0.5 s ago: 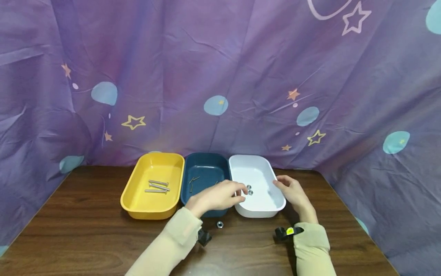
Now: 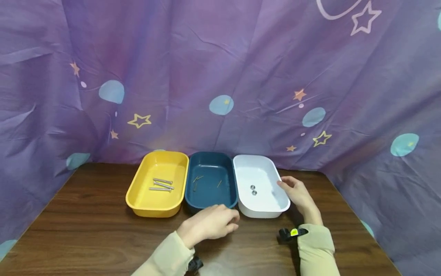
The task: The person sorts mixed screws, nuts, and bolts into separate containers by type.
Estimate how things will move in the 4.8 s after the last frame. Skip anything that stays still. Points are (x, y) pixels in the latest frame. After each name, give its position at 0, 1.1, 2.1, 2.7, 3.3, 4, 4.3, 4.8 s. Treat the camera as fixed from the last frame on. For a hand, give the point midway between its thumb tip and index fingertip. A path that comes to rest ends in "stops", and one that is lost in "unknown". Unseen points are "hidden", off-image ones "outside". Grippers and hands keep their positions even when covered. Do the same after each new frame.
silver hex nut: hidden (223, 229) (226, 232) (237, 230) (257, 210) (261, 181) (263, 176) (261, 184)
left hand: (243, 222) (229, 227) (231, 232) (242, 230) (260, 208) (266, 181) (267, 176) (273, 172)

